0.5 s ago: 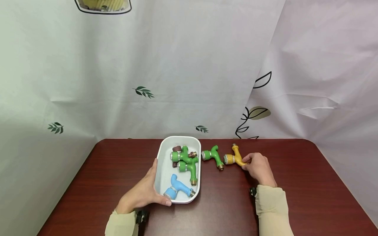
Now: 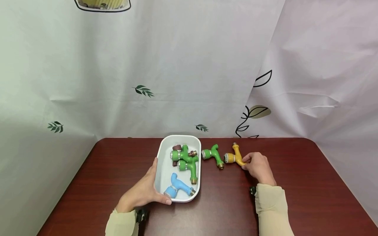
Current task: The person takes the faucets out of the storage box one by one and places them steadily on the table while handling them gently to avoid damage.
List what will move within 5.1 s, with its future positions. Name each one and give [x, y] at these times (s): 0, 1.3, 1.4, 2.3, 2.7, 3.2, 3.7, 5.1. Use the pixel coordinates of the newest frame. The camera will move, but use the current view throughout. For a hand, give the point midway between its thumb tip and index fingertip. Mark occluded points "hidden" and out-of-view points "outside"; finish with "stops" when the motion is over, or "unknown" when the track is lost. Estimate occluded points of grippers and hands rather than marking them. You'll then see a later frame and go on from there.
right hand: [242, 167] [236, 156] [234, 155] [210, 159] [199, 164] [187, 171] [180, 179] [177, 189]

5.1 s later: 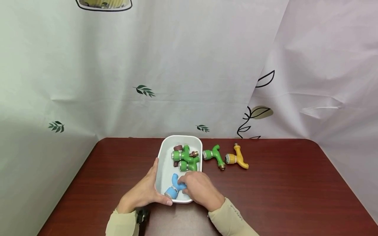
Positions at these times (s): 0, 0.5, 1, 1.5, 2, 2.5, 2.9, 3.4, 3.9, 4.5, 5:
blue faucet: [177, 186] [177, 185] [176, 184] [176, 183] [175, 183] [175, 182] [175, 176] [176, 169] [182, 162] [187, 159] [200, 154]
right hand: [178, 190] [178, 190] [179, 188] [179, 186] [179, 186] [179, 185] [179, 180] [178, 173] [184, 168] [189, 164] [202, 160]

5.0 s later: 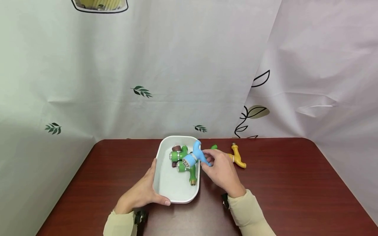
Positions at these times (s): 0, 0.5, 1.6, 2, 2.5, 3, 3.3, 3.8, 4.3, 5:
blue faucet: [198, 153] [210, 149] [233, 145] [236, 145] [245, 145] [252, 147] [253, 149] [253, 152] [253, 154] [254, 156]
right hand: [200, 159] [213, 154] [237, 151] [241, 151] [251, 152] [257, 154] [259, 157] [259, 160] [260, 162] [260, 164]

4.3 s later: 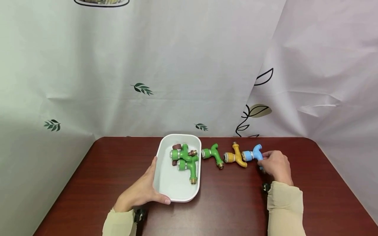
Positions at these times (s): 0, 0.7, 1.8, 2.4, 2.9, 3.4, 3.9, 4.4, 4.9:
right hand: [261, 162] [262, 163] [259, 159] [242, 148] [220, 147] [203, 151] [192, 157] [186, 162] [182, 165]

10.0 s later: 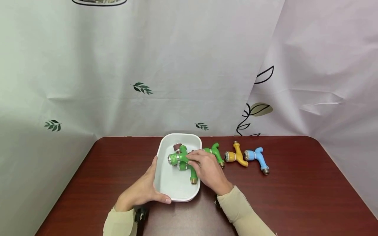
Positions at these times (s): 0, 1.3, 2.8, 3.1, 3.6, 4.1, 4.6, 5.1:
green faucet: [183, 156] [205, 149] [217, 160] [216, 163] [215, 166] [215, 168] stops
right hand: [184, 161] [207, 152] [221, 161] [220, 164] [219, 167] [219, 171] [219, 175] [219, 177]

